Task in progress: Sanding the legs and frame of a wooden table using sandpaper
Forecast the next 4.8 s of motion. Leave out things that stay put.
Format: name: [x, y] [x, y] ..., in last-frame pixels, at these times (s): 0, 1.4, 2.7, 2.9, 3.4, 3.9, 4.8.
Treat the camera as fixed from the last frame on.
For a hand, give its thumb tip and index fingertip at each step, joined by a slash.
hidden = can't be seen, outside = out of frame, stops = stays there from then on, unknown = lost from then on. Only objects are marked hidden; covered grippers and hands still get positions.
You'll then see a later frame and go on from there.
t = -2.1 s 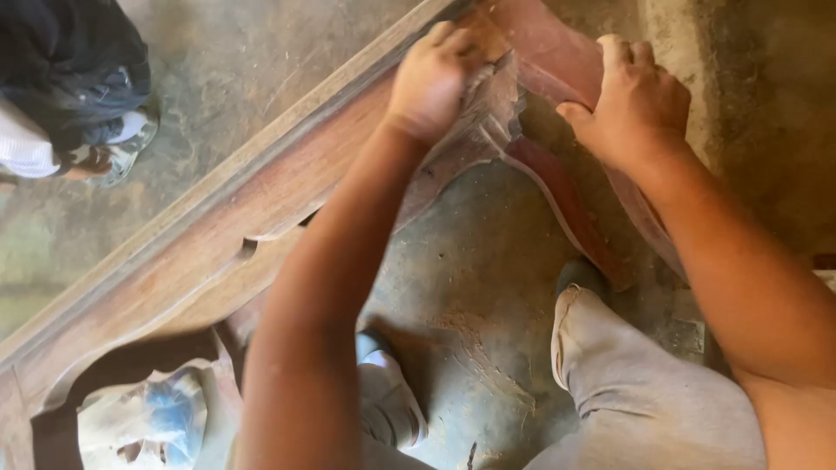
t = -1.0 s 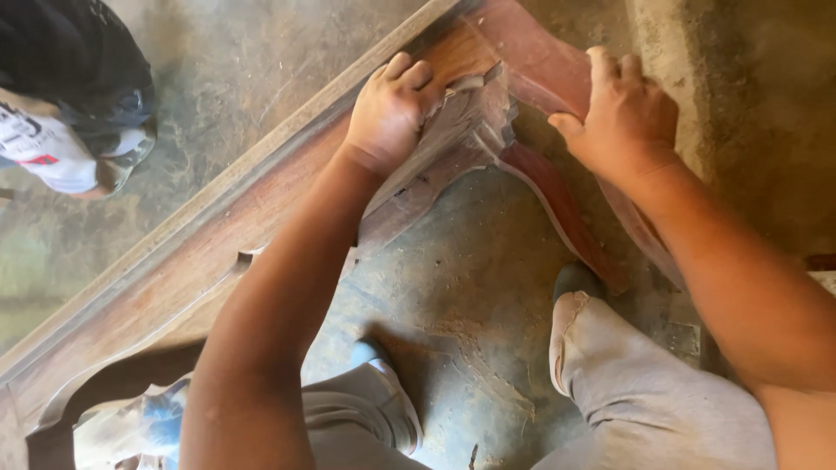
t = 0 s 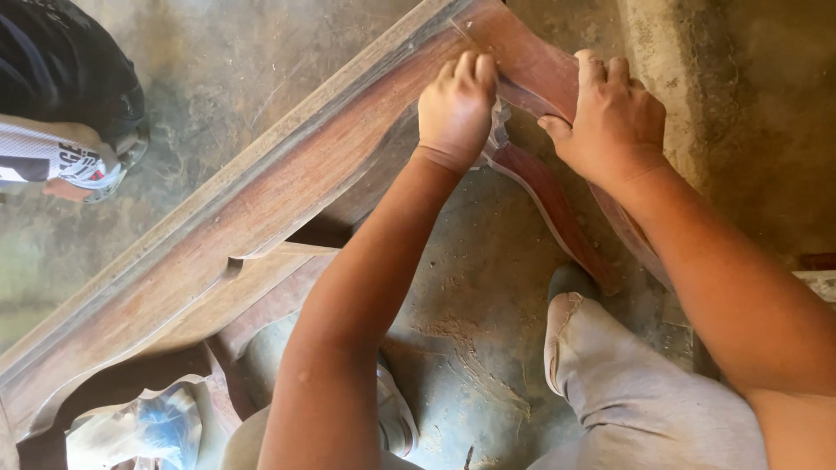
folded reddish-brown sandpaper: hidden hidden [480, 77] [405, 120] [473, 85] hidden hidden
left hand: [485, 69]/[480, 73] [432, 111]/[437, 89] [479, 82]/[486, 72] [411, 121]/[411, 107] [469, 98]/[467, 91] [429, 106]/[444, 86] [405, 127]/[406, 130]
right hand: [552, 117]/[589, 56] [557, 116]/[596, 57] [554, 117]/[591, 57] [553, 115]/[593, 56] [554, 118]/[590, 60] [557, 114]/[595, 54] [559, 110]/[604, 48]

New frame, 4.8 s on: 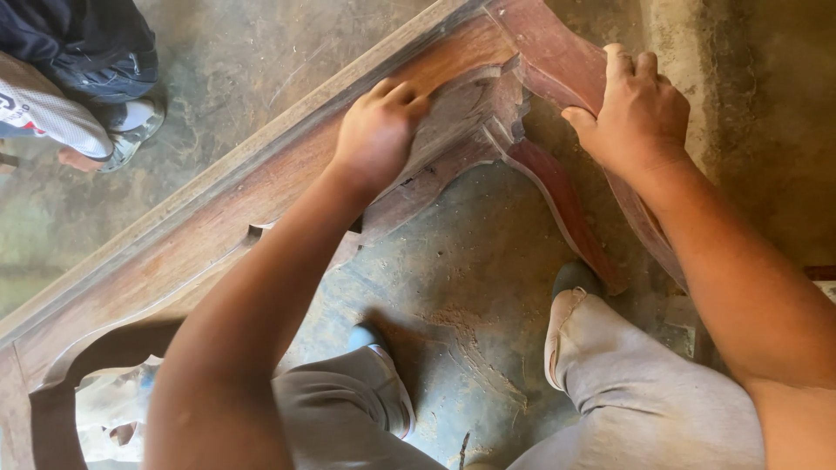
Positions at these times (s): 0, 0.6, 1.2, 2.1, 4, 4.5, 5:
folded reddish-brown sandpaper: hidden hidden [499, 65] [391, 137] [194, 244] [163, 277] [195, 235]
left hand: [418, 112]/[419, 116] [430, 85]/[456, 77] [499, 73]/[504, 68] [391, 138]/[388, 140] [170, 247]/[151, 252] [169, 269]/[127, 248] [219, 244]/[214, 224]
right hand: [572, 105]/[621, 45] [571, 106]/[617, 47] [567, 108]/[611, 49] [571, 102]/[616, 44] [580, 83]/[601, 69] unknown

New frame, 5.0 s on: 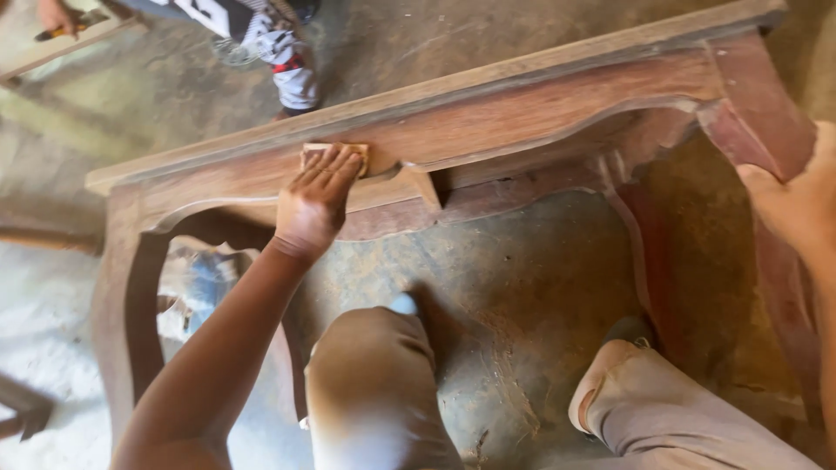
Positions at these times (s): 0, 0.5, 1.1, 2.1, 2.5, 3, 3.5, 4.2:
folded reddish-brown sandpaper: [336, 157] [674, 67] [562, 98] [597, 75] [713, 51] [358, 174] [687, 78] [624, 94]
left hand: [352, 174]/[357, 153] [693, 119]/[725, 63] [565, 129]/[609, 101] [611, 101]/[620, 89] [753, 70]/[765, 58] [358, 193]/[372, 167] [709, 104]/[740, 71] [636, 120]/[686, 102]
right hand: [752, 168]/[795, 131] [726, 181]/[798, 133] [722, 174]/[796, 131] [730, 180]/[801, 139] [731, 182]/[803, 139] [735, 177]/[806, 137] stops

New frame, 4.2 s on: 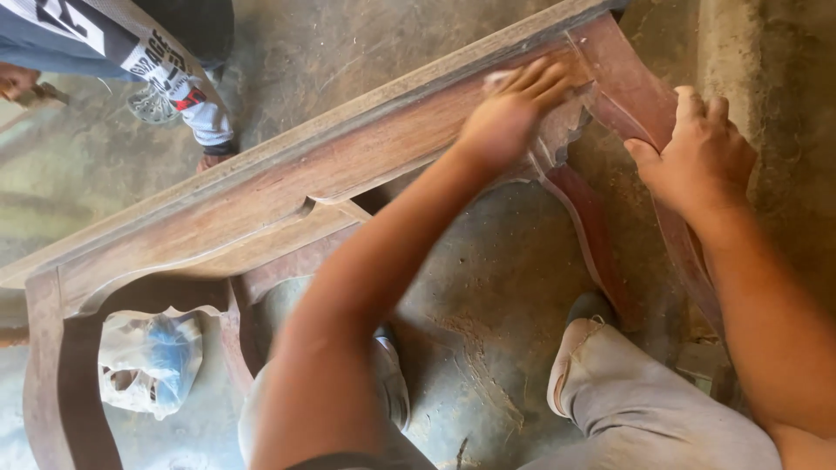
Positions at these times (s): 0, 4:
folded reddish-brown sandpaper: [516, 81] [139, 236]
left hand: [531, 104]/[573, 81] [159, 248]/[147, 226]

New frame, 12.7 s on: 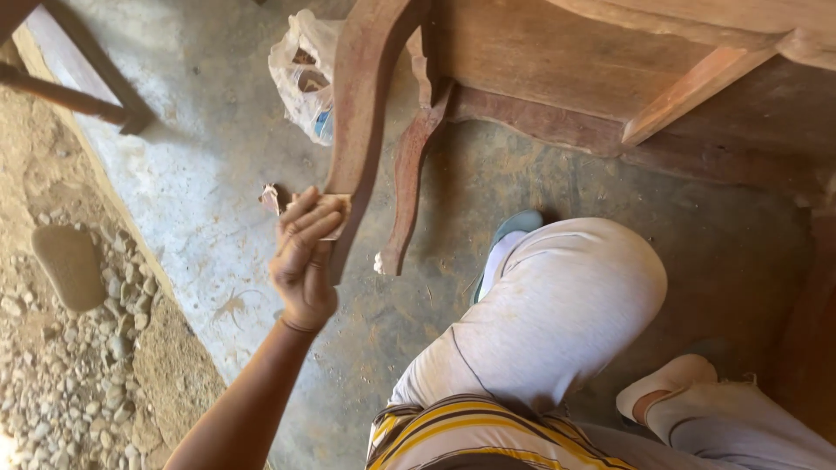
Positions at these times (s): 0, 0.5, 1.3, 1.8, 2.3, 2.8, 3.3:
folded reddish-brown sandpaper: [328, 215] [388, 230] [522, 236] [816, 346] outside outside outside
left hand: [328, 237]/[346, 213] [374, 260]/[399, 240] [487, 222]/[510, 237] outside outside outside outside

